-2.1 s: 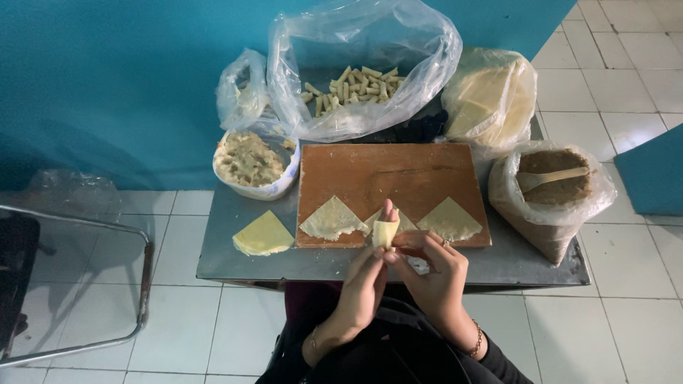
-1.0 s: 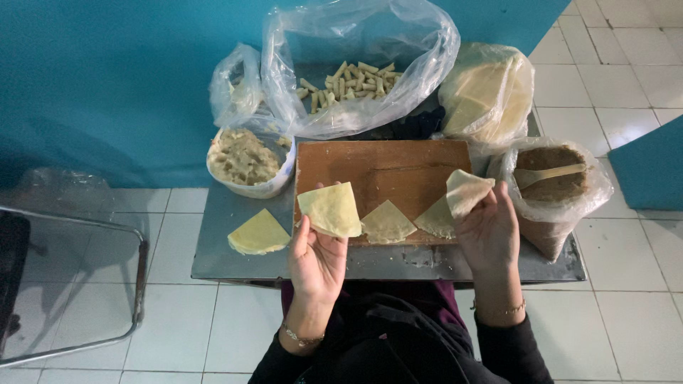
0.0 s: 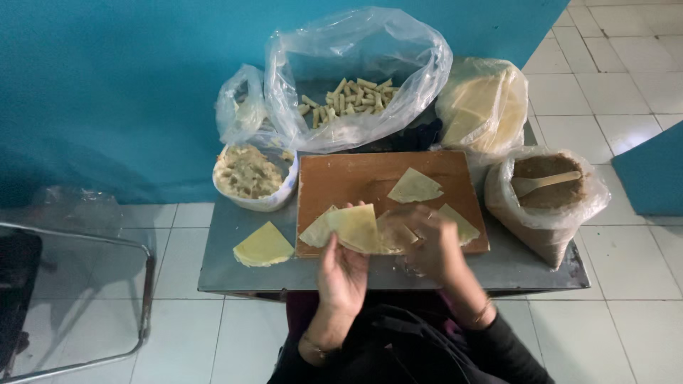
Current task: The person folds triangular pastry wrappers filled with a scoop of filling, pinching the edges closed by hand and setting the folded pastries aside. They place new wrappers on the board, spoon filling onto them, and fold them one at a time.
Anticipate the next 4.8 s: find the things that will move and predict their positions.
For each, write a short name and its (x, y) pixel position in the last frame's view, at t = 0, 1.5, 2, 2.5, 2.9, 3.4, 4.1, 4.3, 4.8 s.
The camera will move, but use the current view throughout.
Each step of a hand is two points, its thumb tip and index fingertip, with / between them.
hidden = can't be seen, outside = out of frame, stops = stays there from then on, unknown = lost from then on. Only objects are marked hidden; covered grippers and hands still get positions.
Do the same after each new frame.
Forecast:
small stack of yellow triangular wrappers: (355, 228) (308, 220) (304, 221) (260, 229) (259, 249) stops
thin triangular wrapper: hidden (352, 164) (354, 180) stops
left hand: (331, 231)/(350, 207) (272, 236)/(288, 211) (295, 223)/(293, 211) (261, 226)/(254, 216) (228, 232)/(215, 226) (215, 213)/(212, 206) (216, 205)/(215, 201) (217, 204)/(215, 201) (269, 212)/(274, 202)
right hand: (396, 230)/(390, 218) (357, 179)/(360, 174) (355, 199)/(358, 190) (288, 226)/(290, 219) (280, 213)/(284, 210) (261, 191)/(261, 177) (244, 172)/(250, 162) (284, 156)/(278, 147) (368, 210)/(361, 196)

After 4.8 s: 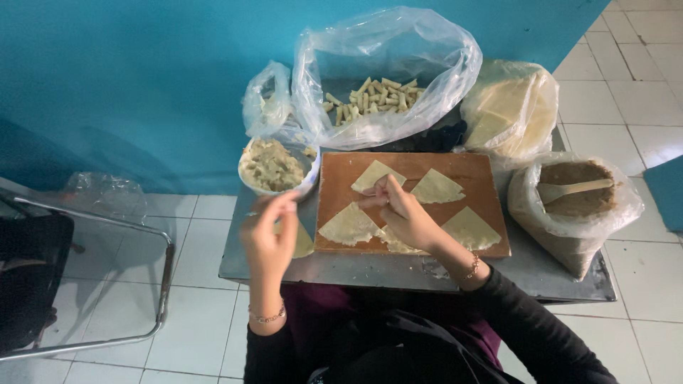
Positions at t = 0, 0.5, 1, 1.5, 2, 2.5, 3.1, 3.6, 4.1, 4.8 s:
left hand: (289, 205)/(294, 196) (353, 245)/(352, 232) (353, 246)/(353, 231) (354, 248)/(355, 233) (355, 246)/(359, 227) (407, 270)/(413, 248) (409, 268)/(419, 244) (409, 268)/(417, 243) (447, 283)/(457, 258) (458, 278)/(462, 251)
right hand: (385, 210)/(379, 195) (382, 235)/(364, 219) (387, 240)/(361, 224) (385, 235)/(360, 220) (429, 225)/(401, 199) (417, 259)/(413, 238) (428, 263)/(416, 231) (425, 252)/(415, 218) (480, 251)/(475, 217) (483, 256)/(485, 225)

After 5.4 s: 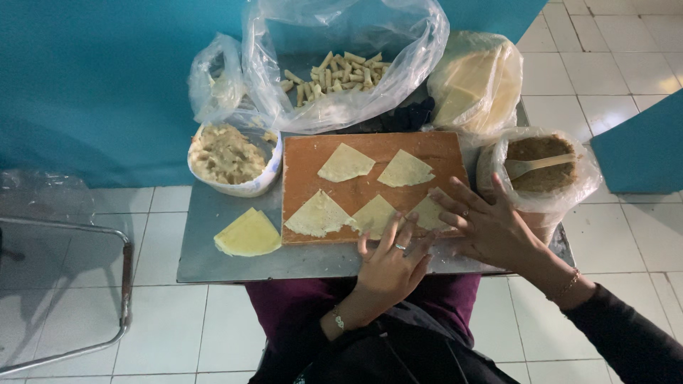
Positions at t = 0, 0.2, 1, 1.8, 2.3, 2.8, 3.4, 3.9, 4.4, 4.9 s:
left hand: (427, 259)/(436, 230) (428, 258)/(435, 230) (419, 230)/(417, 207) (407, 202)/(400, 193) (409, 200)/(404, 187) (408, 202)/(401, 191) (400, 200)/(404, 184) (398, 202)/(402, 186) (359, 194)/(352, 179) (358, 195)/(352, 177)
right hand: (452, 255)/(437, 211) (450, 247)/(444, 202) (425, 172)/(407, 143) (424, 176)/(409, 144) (411, 192)/(401, 166) (402, 203)/(398, 180) (412, 199)/(407, 176) (422, 184)/(421, 149) (360, 160)/(340, 132) (377, 157)/(358, 142)

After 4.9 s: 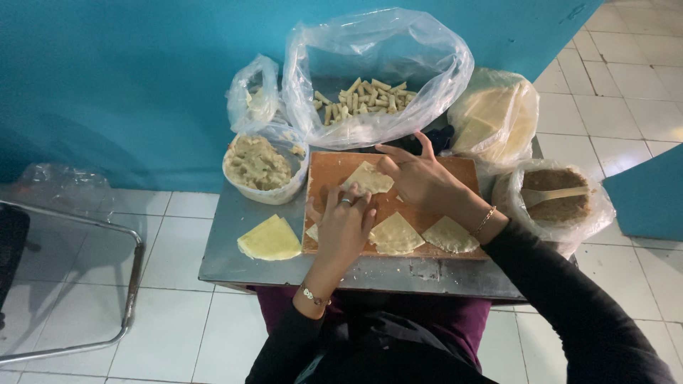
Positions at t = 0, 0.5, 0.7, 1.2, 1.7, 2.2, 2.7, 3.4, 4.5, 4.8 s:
left hand: (372, 212)/(368, 194) (372, 208)/(369, 196) (372, 211)/(368, 195) (371, 211)/(369, 197) (371, 207)/(370, 189) (368, 213)/(369, 197) (370, 213)/(372, 199) (364, 221)/(362, 204) (357, 209)/(355, 196) (354, 208)/(355, 196)
right hand: (394, 178)/(377, 162) (384, 189)/(358, 165) (398, 197)/(375, 171) (390, 185)/(365, 159) (402, 199)/(383, 171) (386, 199)/(361, 176) (384, 196)/(359, 176) (401, 201)/(369, 177) (401, 203)/(378, 181) (397, 198)/(379, 159)

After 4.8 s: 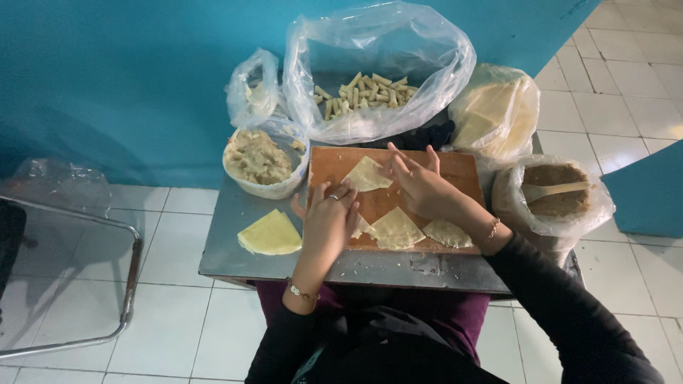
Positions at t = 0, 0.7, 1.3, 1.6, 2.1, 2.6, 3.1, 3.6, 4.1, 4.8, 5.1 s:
left hand: (354, 204)/(355, 191) (376, 232)/(378, 217) (377, 237)/(377, 223) (375, 236)/(377, 223) (377, 233)/(381, 224) (372, 235)/(377, 222) (379, 231)/(382, 217) (378, 234)/(381, 224) (381, 233)/(386, 223) (376, 233)/(371, 223) (375, 232)/(370, 222)
right hand: (397, 194)/(379, 155) (422, 258)/(410, 228) (416, 281)/(405, 264) (395, 278)/(408, 260) (393, 278)/(392, 259) (406, 276)/(428, 236) (438, 252)/(438, 242) (407, 302)/(410, 269) (387, 305)/(382, 251) (565, 216)/(589, 207) (551, 183)/(556, 181)

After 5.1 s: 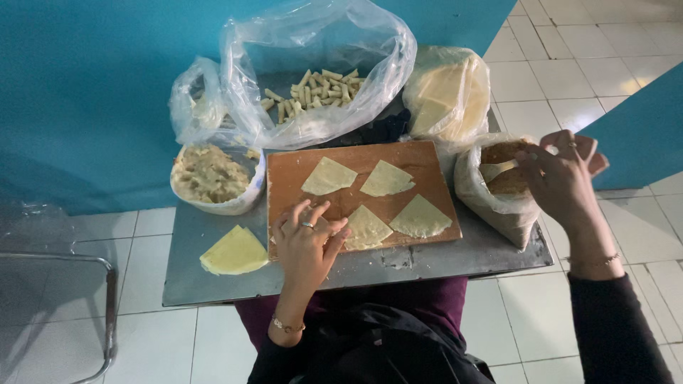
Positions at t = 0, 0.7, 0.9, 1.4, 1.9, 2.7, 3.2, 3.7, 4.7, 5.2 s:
cream plastic spoon: (507, 165) (528, 163) (541, 151) (443, 168) (393, 200) (390, 203) (369, 193) (330, 209) (338, 201) (352, 161)
left hand: (349, 231)/(344, 222) (344, 225)/(340, 220) (343, 223)/(340, 220) (331, 226)/(337, 217) (350, 243)/(362, 227) (356, 245)/(365, 231) (293, 236)/(312, 225) (286, 239)/(309, 229) (273, 241)/(286, 234) (290, 234)/(302, 223)
right hand: (515, 157)/(519, 155) (556, 137)/(547, 151) (579, 127)/(569, 136) (476, 140)/(467, 151) (413, 184)/(411, 183) (408, 190)/(407, 192) (386, 178)/(384, 180) (349, 197)/(350, 194) (362, 186)/(361, 183) (376, 150)/(378, 148)

